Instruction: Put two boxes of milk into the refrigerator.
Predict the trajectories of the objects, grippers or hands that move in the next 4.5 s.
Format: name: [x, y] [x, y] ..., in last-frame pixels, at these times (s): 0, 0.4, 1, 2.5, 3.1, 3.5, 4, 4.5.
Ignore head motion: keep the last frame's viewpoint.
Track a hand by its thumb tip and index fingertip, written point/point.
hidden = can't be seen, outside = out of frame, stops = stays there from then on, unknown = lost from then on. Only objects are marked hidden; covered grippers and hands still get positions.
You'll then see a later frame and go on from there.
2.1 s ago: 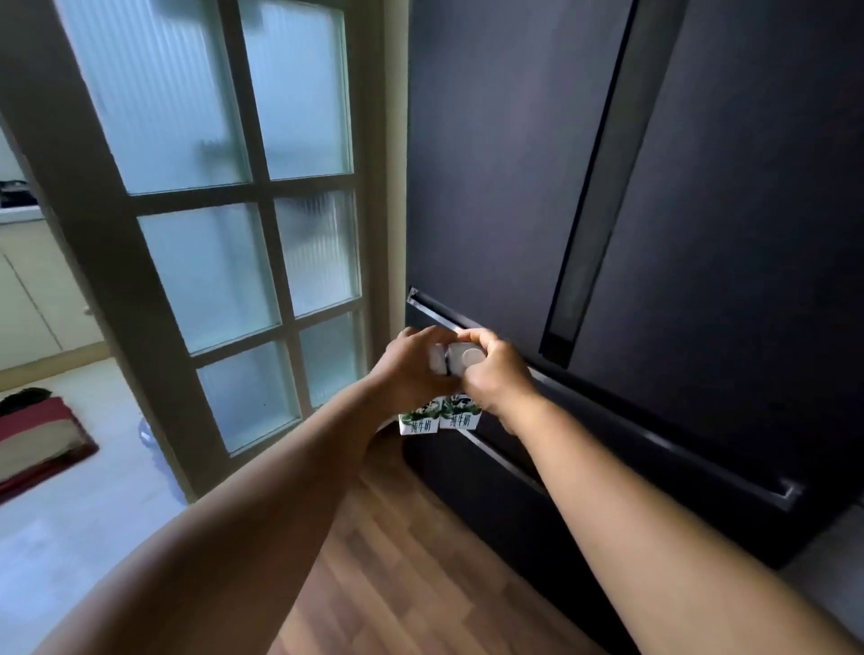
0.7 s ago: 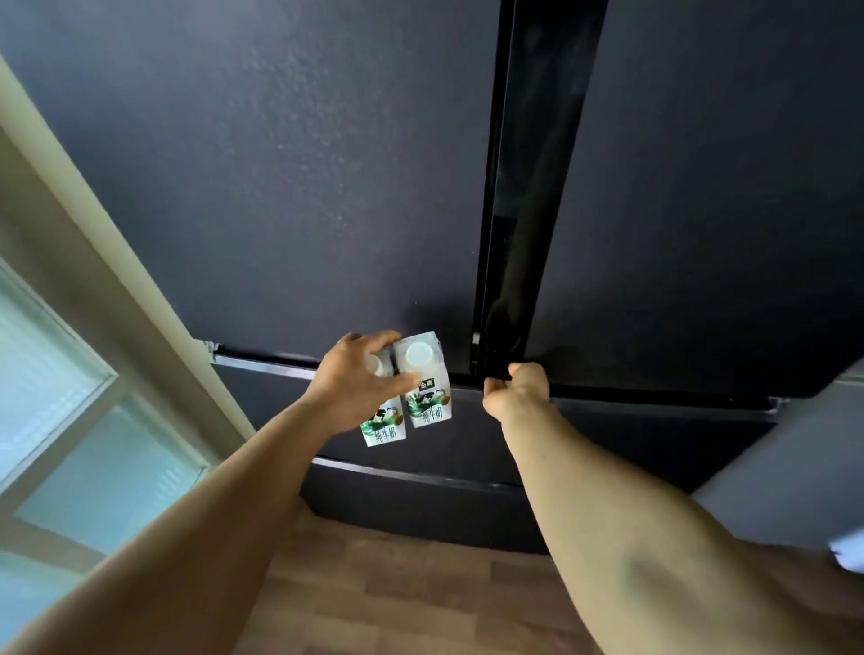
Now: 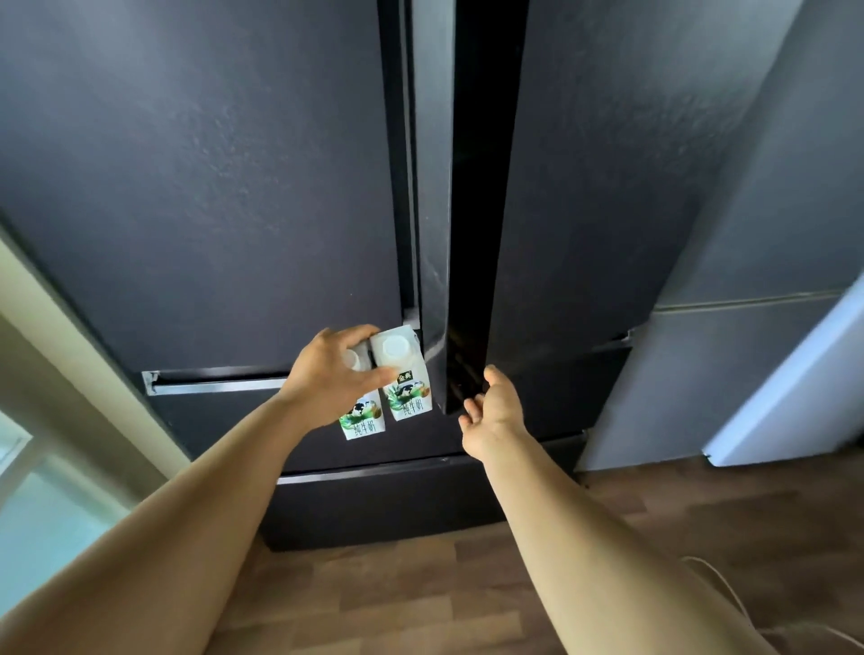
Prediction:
small white and green milk carton: [359, 396] [390, 427] [488, 445] [450, 141] outside outside outside outside
small white and green milk carton: [402, 373] [438, 396] [558, 405] [505, 133] outside outside outside outside
dark refrigerator door with glossy black strip: [594, 182] [639, 159] [748, 77] outside stops
left hand: [396, 367]/[387, 338] [442, 394]/[429, 363] [593, 422]/[533, 337] [482, 119]/[442, 55] outside outside outside outside
right hand: [478, 366]/[470, 377] [460, 342]/[548, 293] [664, 371]/[730, 316] [488, 103]/[524, 66] outside outside outside outside

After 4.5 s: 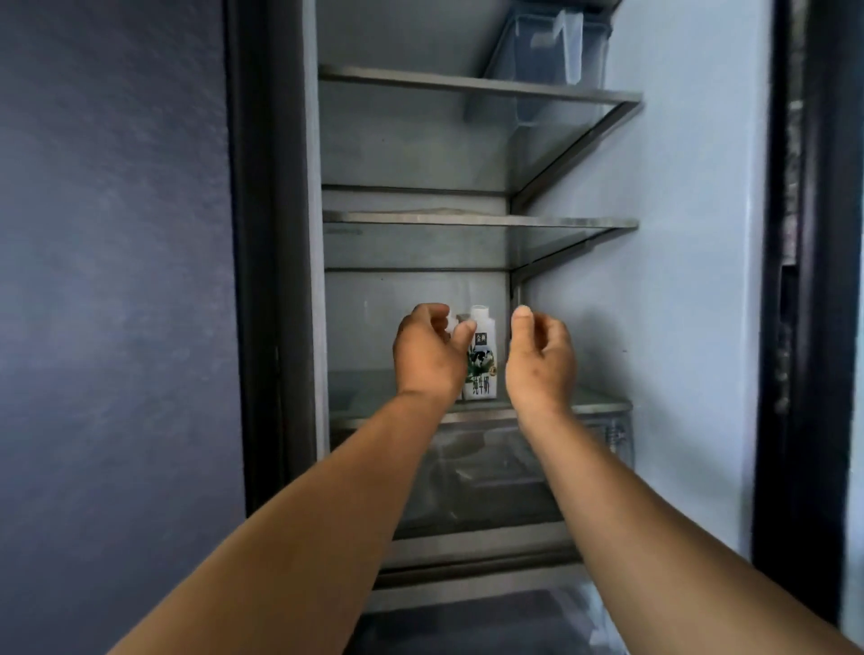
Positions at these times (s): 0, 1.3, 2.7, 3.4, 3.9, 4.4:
dark refrigerator door with glossy black strip: [840, 311] [840, 311] hidden hidden [784, 507] [649, 491]

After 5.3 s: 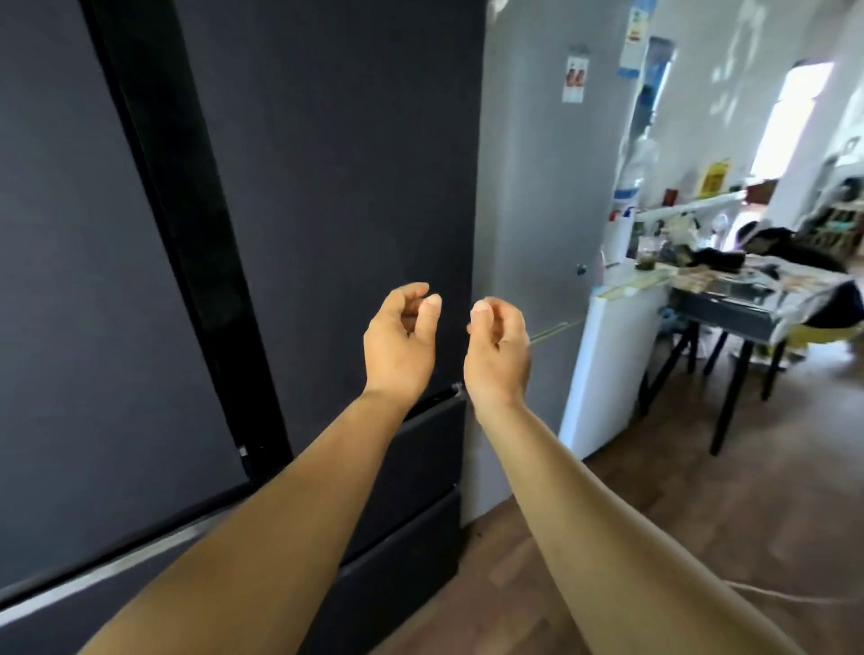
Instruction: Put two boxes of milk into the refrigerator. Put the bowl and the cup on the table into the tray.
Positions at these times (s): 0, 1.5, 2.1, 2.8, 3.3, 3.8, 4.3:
left hand: [434, 296]/[432, 284] outside outside outside outside unknown
right hand: [482, 303]/[481, 299] outside outside outside unknown

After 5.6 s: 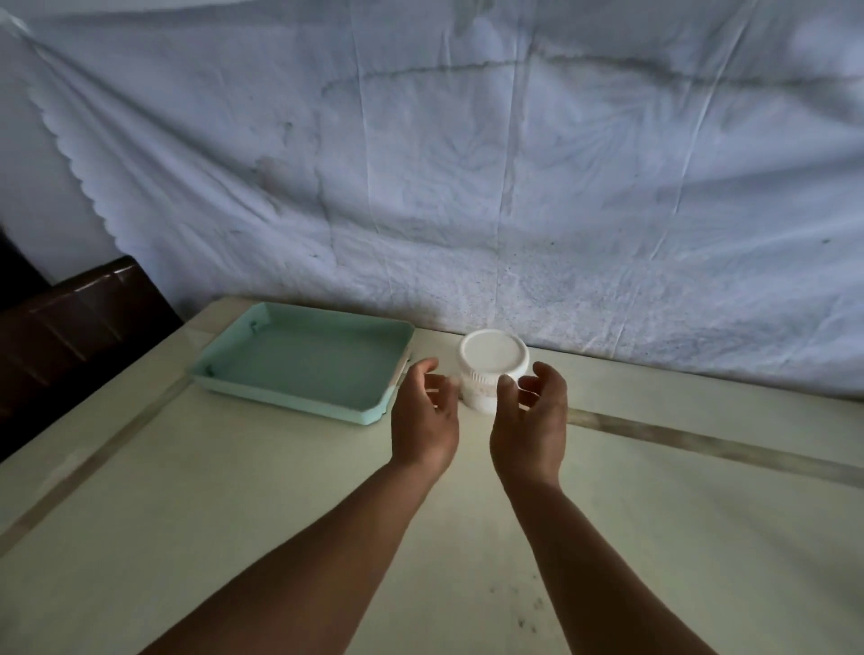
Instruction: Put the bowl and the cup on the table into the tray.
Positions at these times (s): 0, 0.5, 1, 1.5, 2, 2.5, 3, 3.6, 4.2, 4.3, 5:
clear glass cup with metal spoon: outside outside outside outside outside [145, 393] [247, 329] [244, 331] [238, 341] stops
left hand: [449, 374]/[436, 355] outside/[88, 603] outside outside outside [112, 430]/[87, 383] [219, 350]/[212, 324] [214, 330]/[193, 311] [49, 378]/[87, 374] outside/[50, 422] unknown
right hand: [506, 376]/[531, 361] [198, 624]/[200, 618] outside outside outside/[12, 567] [133, 399]/[161, 381] [246, 325]/[257, 321] [253, 312]/[282, 308] [135, 344]/[112, 348] [109, 399]/[75, 407] unknown

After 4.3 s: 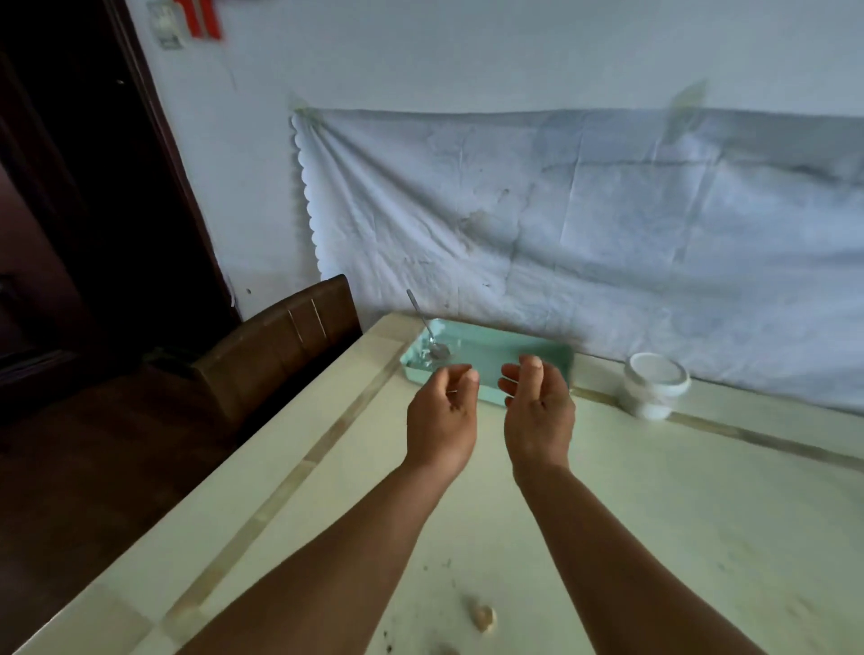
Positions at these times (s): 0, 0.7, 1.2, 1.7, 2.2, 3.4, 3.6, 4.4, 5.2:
dark glass cup with white spoon: hidden hidden hidden hidden outside [522, 338] [498, 329] [492, 346] [579, 363]
left hand: [471, 369]/[472, 372] outside unknown
right hand: [531, 359]/[511, 361] outside unknown

